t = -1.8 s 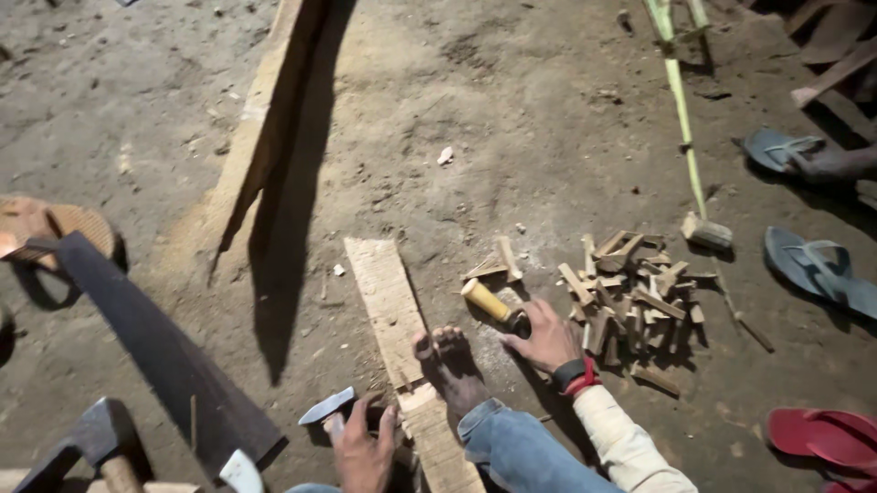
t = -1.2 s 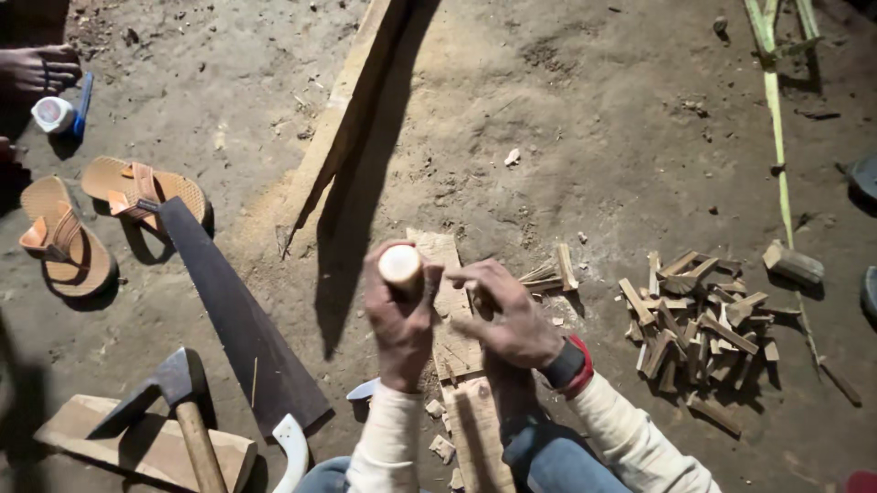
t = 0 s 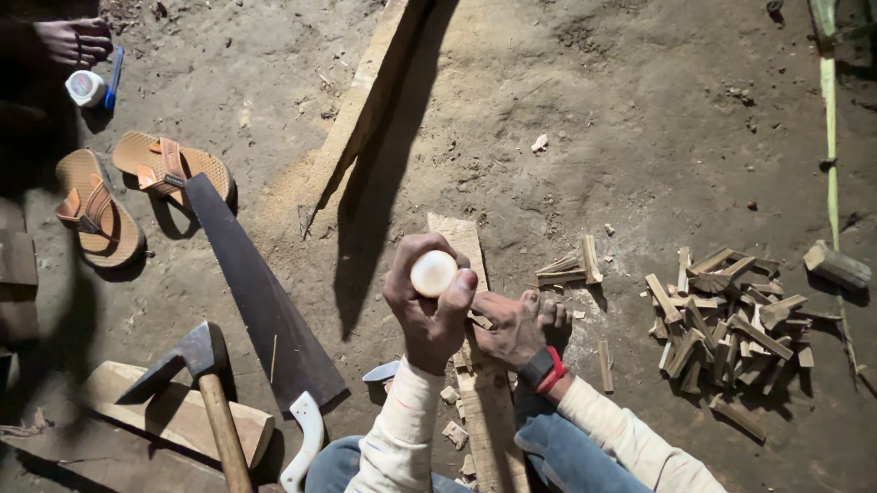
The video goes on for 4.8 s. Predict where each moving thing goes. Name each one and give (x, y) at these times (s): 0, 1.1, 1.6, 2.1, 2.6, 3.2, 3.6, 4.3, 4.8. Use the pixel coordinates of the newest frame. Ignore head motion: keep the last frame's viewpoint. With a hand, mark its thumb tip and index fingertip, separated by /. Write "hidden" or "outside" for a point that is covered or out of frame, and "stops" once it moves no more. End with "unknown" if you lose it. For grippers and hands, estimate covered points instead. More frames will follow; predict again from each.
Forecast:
chisel with yellow wooden handle: (434, 277) (450, 329) (438, 335) (427, 320) (459, 299) (387, 259) (344, 303) (422, 337) (471, 309)
small wooden peg: hidden hidden hidden (476, 326) (493, 295) (485, 303) (496, 302) (587, 227) (587, 227)
small wooden peg: (591, 259) (591, 259) (591, 259) (591, 259) (591, 259) (591, 259) (591, 259) (598, 246) (548, 265)
left hand: (466, 270)/(449, 252) (464, 336)/(464, 305) (451, 325)/(452, 294) (446, 314)/(433, 301) (463, 315)/(472, 284) (414, 258)/(403, 248) (349, 272)/(339, 274) (445, 327)/(439, 324) (515, 315)/(487, 280)
right hand: (469, 328)/(467, 304) (469, 321)/(468, 298) (471, 322)/(472, 307) (466, 332)/(462, 304) (481, 314)/(495, 268) (500, 296)/(511, 267) (503, 281)/(503, 267) (563, 253)/(583, 229) (539, 293)/(543, 264)

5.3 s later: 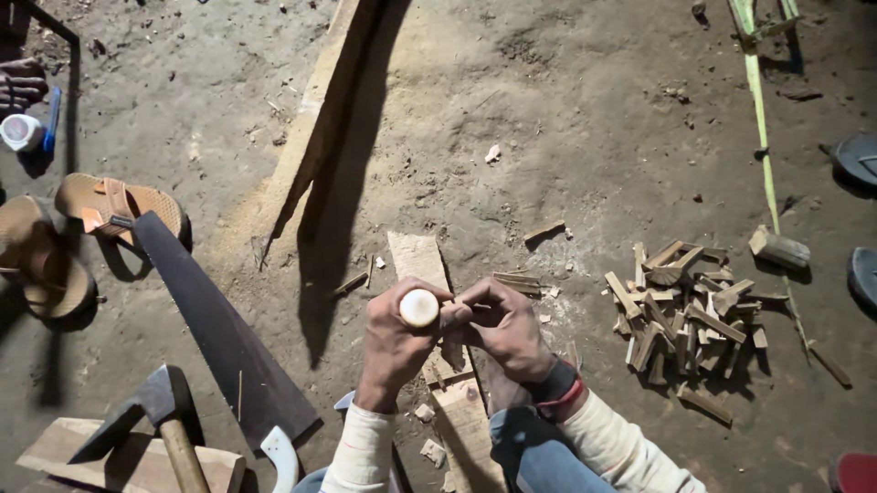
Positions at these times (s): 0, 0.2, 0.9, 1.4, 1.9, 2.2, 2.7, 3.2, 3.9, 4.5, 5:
chisel with yellow wooden handle: (422, 310) (420, 310) (357, 297) (435, 270) (388, 302) (409, 296) (421, 301) (427, 313) (413, 350) (405, 347) (408, 363)
small wooden peg: (463, 310) (467, 313) (546, 289) (520, 289) (442, 315) hidden hidden hidden hidden hidden hidden
left hand: (465, 312)/(445, 300) (464, 306)/(446, 297) (397, 282)/(379, 273) (481, 260)/(449, 242) (423, 275)/(412, 279) (447, 268)/(434, 275) (458, 277)/(444, 275) (459, 286)/(446, 288) (442, 328)/(431, 316) (431, 342)/(399, 332) (426, 357)/(402, 336)
right hand: (455, 321)/(459, 306) (453, 326)/(455, 311) (549, 273)/(552, 271) (538, 280)/(523, 266) (444, 321)/(443, 302) (448, 325)/(448, 308) (449, 328)/(456, 319) (445, 335)/(441, 318) (446, 342)/(448, 326) (436, 362)/(425, 334) (436, 352)/(436, 329)

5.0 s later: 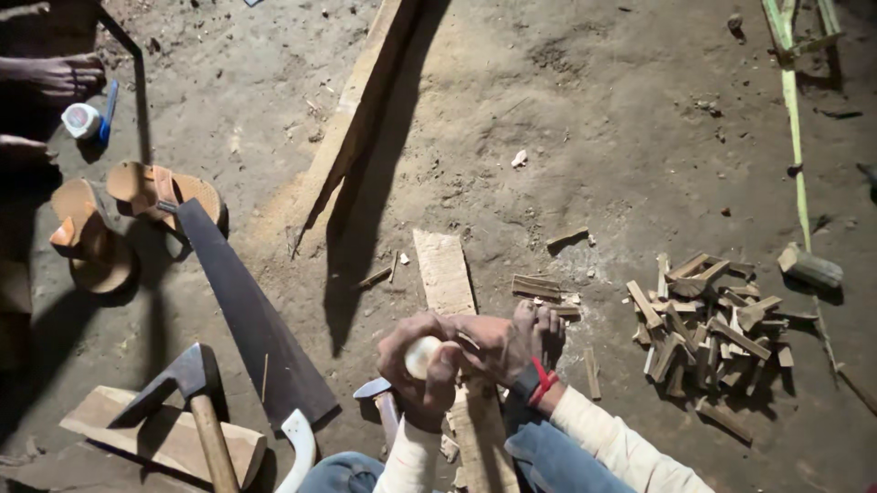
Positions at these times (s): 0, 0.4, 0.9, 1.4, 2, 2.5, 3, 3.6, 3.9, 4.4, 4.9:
chisel with yellow wooden handle: (426, 357) (422, 389) (428, 361) (383, 344) (376, 360) (388, 358) (446, 344) (398, 340) (376, 364) (383, 367) (396, 331)
small wooden peg: hidden hidden hidden (466, 327) (554, 243) (552, 198) stops
small wooden peg: hidden hidden hidden hidden hidden hidden (556, 314) (556, 314) (550, 315) (543, 316) (510, 318)
thin wood strip: hidden hidden hidden hidden hidden hidden (578, 268) (590, 320) (544, 328) (587, 445) hidden
left hand: (444, 353)/(421, 331) (448, 366)/(433, 340) (459, 358)/(445, 344) (388, 335)/(392, 331) (365, 360)/(371, 347) (391, 354)/(389, 344) (473, 328)/(461, 326) (409, 328)/(411, 322) (348, 369)/(365, 355) (375, 373)/(384, 355) (415, 316)/(410, 314)
right hand: (451, 351)/(453, 329) (449, 360)/(443, 340) (436, 353)/(436, 313) (461, 318)/(457, 299) (568, 227)/(562, 221) (536, 291)/(544, 278) (580, 263)/(573, 256) (577, 323)/(575, 314) (550, 349)/(550, 329) (556, 322)/(566, 304) (509, 347)/(511, 332)

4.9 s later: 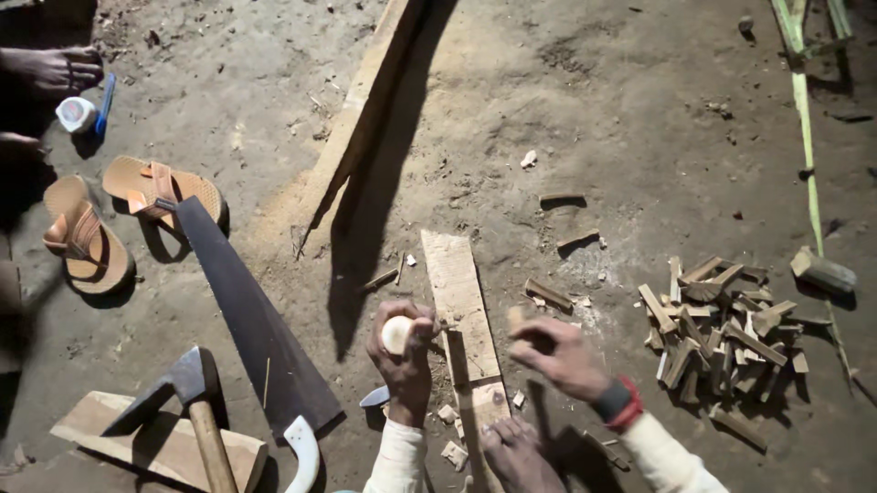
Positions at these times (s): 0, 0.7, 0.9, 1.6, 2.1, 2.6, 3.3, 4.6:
chisel with yellow wooden handle: (403, 334) (412, 327) (435, 315) (441, 320) (455, 343) (463, 359) (463, 365) (443, 391)
small wooden peg: (517, 322) (461, 330) (476, 336) (478, 340) hidden hidden hidden hidden
left hand: (422, 319)/(416, 317) (445, 313)/(429, 300) (477, 298)/(454, 288) (484, 302)/(461, 287) (498, 332)/(470, 307) (496, 356)/(478, 332) (505, 349)/(476, 329) (456, 378)/(464, 373)
right hand: (516, 351)/(517, 335) (458, 336)/(456, 318) (463, 334)/(460, 309) (461, 335)/(458, 320) (462, 351)/(468, 323) (459, 359)/(467, 338) (466, 354)/(462, 335) (454, 355)/(454, 323)

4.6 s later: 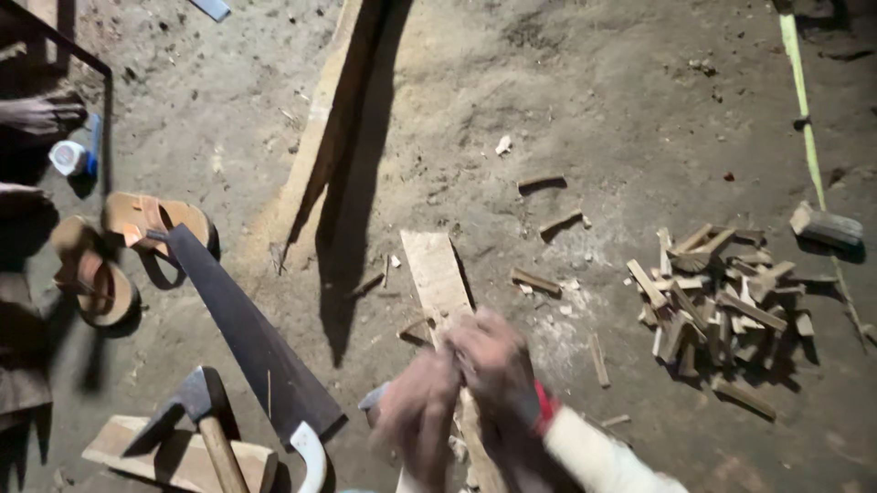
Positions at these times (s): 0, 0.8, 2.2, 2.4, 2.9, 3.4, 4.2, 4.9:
chisel with yellow wooden handle: (428, 390) (423, 354) (401, 368) (400, 365) (385, 374) (375, 371) (374, 359) (410, 335)
small wooden peg: hidden (454, 338) (549, 197) stops
small wooden peg: (536, 282) (536, 282) (527, 282) (538, 275) (479, 317) (475, 323) (473, 323) (470, 332)
left hand: (437, 377)/(449, 370) (423, 334)/(442, 348) (367, 366)/(387, 361) (377, 370)/(377, 359) (379, 360)/(373, 358) (369, 351)/(361, 353) (372, 338)/(367, 341) (433, 302)/(427, 306)
right hand: (450, 350)/(447, 318) (463, 356)/(449, 316) (522, 280)/(526, 264) (514, 278)/(523, 266) (475, 317)/(471, 291) (470, 325)/(469, 310) (467, 315)/(471, 298) (465, 331)/(466, 317)

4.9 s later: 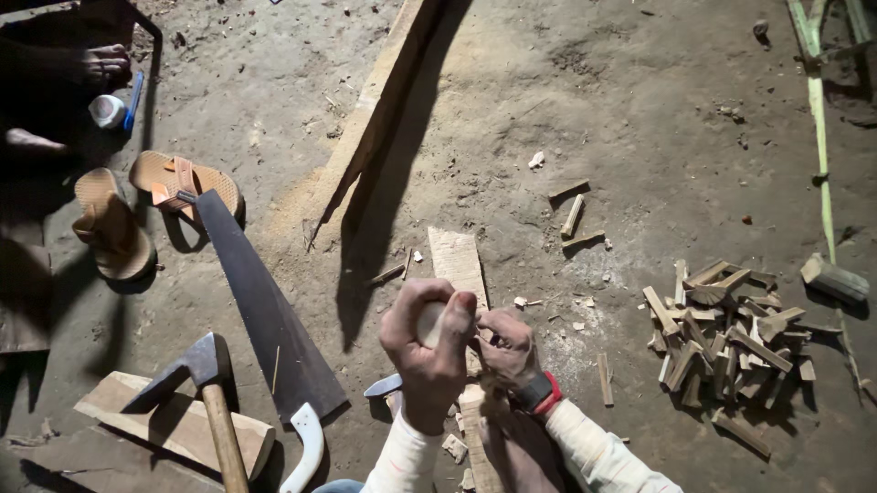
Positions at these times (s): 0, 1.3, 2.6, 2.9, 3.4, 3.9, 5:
chisel with yellow wooden handle: (434, 325) (453, 314) (462, 325) (453, 332) (464, 334) (417, 318) (402, 330)
small wooden peg: (484, 334) (491, 343) hidden hidden hidden (468, 319) (565, 173)
left hand: (462, 295)/(454, 299) (486, 285)/(484, 289) (489, 292)/(492, 297) (489, 288)/(492, 293) (493, 298)/(497, 314) (407, 295)/(415, 298) (369, 326)/(368, 319)
right hand: (470, 336)/(474, 323) (472, 345)/(478, 330) (473, 345)/(478, 332) (471, 333)/(472, 323) (465, 335)/(462, 319) (476, 327)/(471, 304) (717, 312)/(730, 299)

